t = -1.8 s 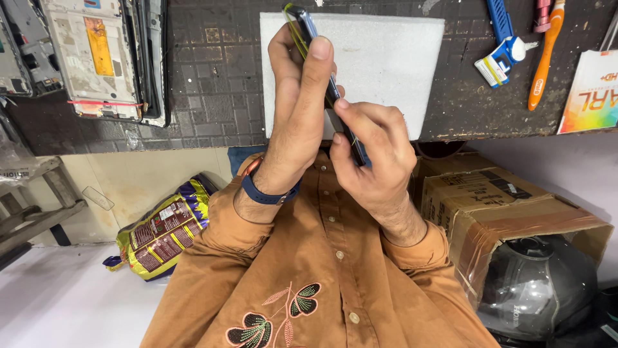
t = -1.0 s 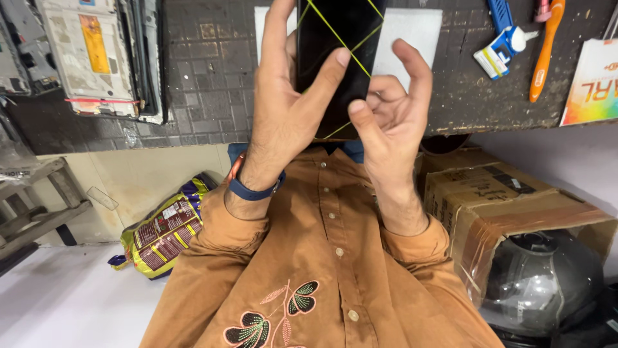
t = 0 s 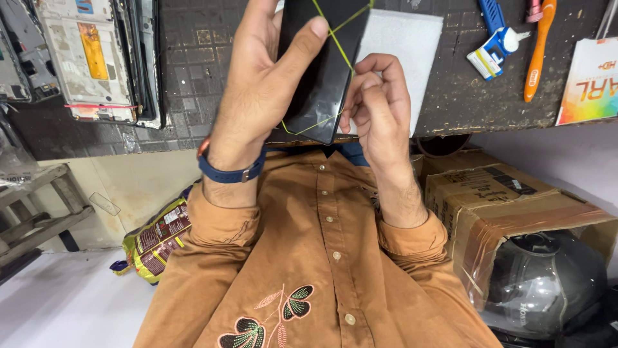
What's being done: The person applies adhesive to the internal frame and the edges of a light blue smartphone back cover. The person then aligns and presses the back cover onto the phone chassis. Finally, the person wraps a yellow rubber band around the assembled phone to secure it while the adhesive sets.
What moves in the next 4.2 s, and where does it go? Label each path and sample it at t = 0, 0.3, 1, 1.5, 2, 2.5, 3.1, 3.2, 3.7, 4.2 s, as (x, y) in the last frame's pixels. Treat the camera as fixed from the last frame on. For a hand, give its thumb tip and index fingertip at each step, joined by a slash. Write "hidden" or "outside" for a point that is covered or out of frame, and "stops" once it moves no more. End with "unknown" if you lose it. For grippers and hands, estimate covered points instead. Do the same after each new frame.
light blue smartphone with yellow rubber band: (323, 63) (332, 39) (328, 24) (329, 53) (331, 66) (337, 59) (346, 59) (348, 60) (343, 51) (345, 11)
left hand: (323, 25)/outside (319, 32)/outside (293, 43)/outside (314, 53)/outside (328, 71)/(328, 18) (331, 72)/(328, 18) (332, 72)/(329, 18) (332, 74)/(329, 20) (325, 64)/(312, 9) (254, 51)/outside
right hand: (370, 73)/(359, 63) (366, 71)/(344, 60) (315, 115)/(379, 38) (378, 44)/(392, 4) outside outside outside outside outside (318, 102)/(399, 6)

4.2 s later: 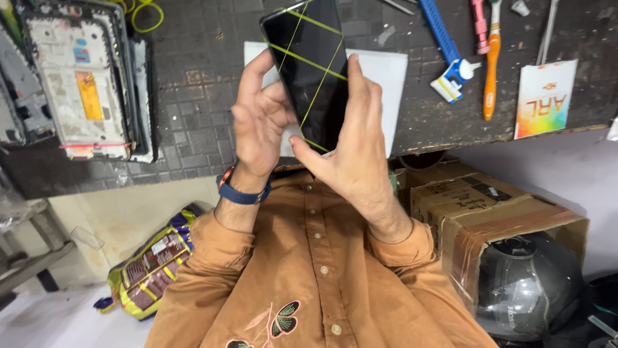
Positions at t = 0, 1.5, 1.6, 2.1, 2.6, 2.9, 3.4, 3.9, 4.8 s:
light blue smartphone with yellow rubber band: (311, 72) outside outside outside outside outside outside outside outside
white Ticon pouch: hidden hidden hidden hidden hidden (528, 1) (280, 107) (288, 112) (279, 113)
left hand: (238, 104)/(273, 50) (242, 79)/(282, 86) (241, 79)/(282, 86) (245, 79)/(281, 88) (244, 80)/(278, 88) (272, 105)/(285, 67) (301, 133)/(294, 65) (308, 138)/(298, 71) (302, 145)/(291, 77)
right hand: (298, 140)/(357, 61) (567, 93)/outside (575, 83)/outside (606, 39)/outside outside (463, 60)/outside (529, 66)/(546, 23) (585, 32)/(617, 19) outside/(601, 57)

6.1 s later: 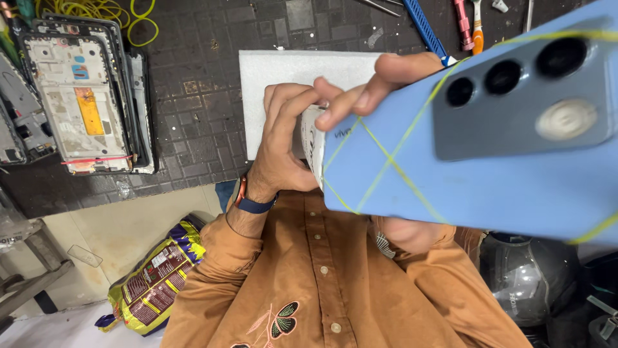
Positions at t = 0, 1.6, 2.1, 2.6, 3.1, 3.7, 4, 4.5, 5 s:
light blue smartphone with yellow rubber band: (483, 140) (350, 143) hidden hidden hidden hidden hidden hidden hidden
white Ticon pouch: (313, 140) (344, 137) (511, 107) (595, 89) outside stops
left hand: (345, 164)/(321, 92) (344, 155)/(324, 88) (333, 161)/(306, 77) (330, 118)/(321, 91) (332, 119)/(326, 95) (327, 119)/(324, 101) (328, 119)/(326, 105) (395, 117)/(395, 105) (364, 110)/(362, 99)
right hand: (390, 231)/(389, 72) (308, 153)/(348, 97) (491, 120)/(527, 99) unknown

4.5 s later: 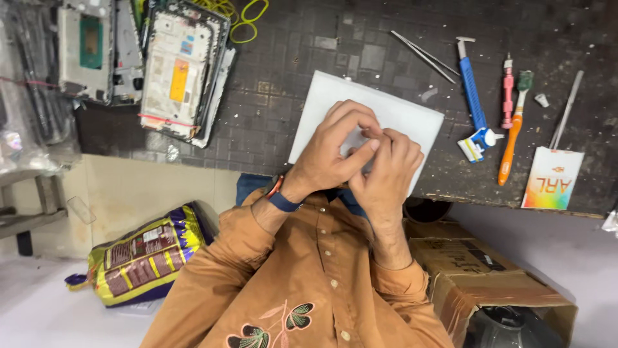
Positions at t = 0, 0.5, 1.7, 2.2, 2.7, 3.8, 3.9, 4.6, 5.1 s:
white and yellow pouch with a dark phone part inside: hidden hidden hidden hidden hidden (264, 165) (261, 158) (264, 162) (347, 169)
blue and white glue tube: (476, 144) (476, 144) (476, 144) (476, 144) (476, 144) (476, 144) (476, 144) (436, 101) (432, 110)
white foam pad: (365, 135) (365, 135) (365, 135) (365, 135) (365, 135) (365, 135) (365, 135) (365, 135) (309, 129)
left hand: (372, 142)/(371, 131) (344, 137)/(342, 127) (325, 135)/(320, 128) (325, 139)/(321, 129) (323, 141)/(315, 129) (308, 187)/(287, 127) (302, 181)/(280, 123) (306, 183)/(284, 125) (342, 184)/(339, 124)
right hand: (351, 150)/(367, 131) (332, 147)/(346, 121) unknown

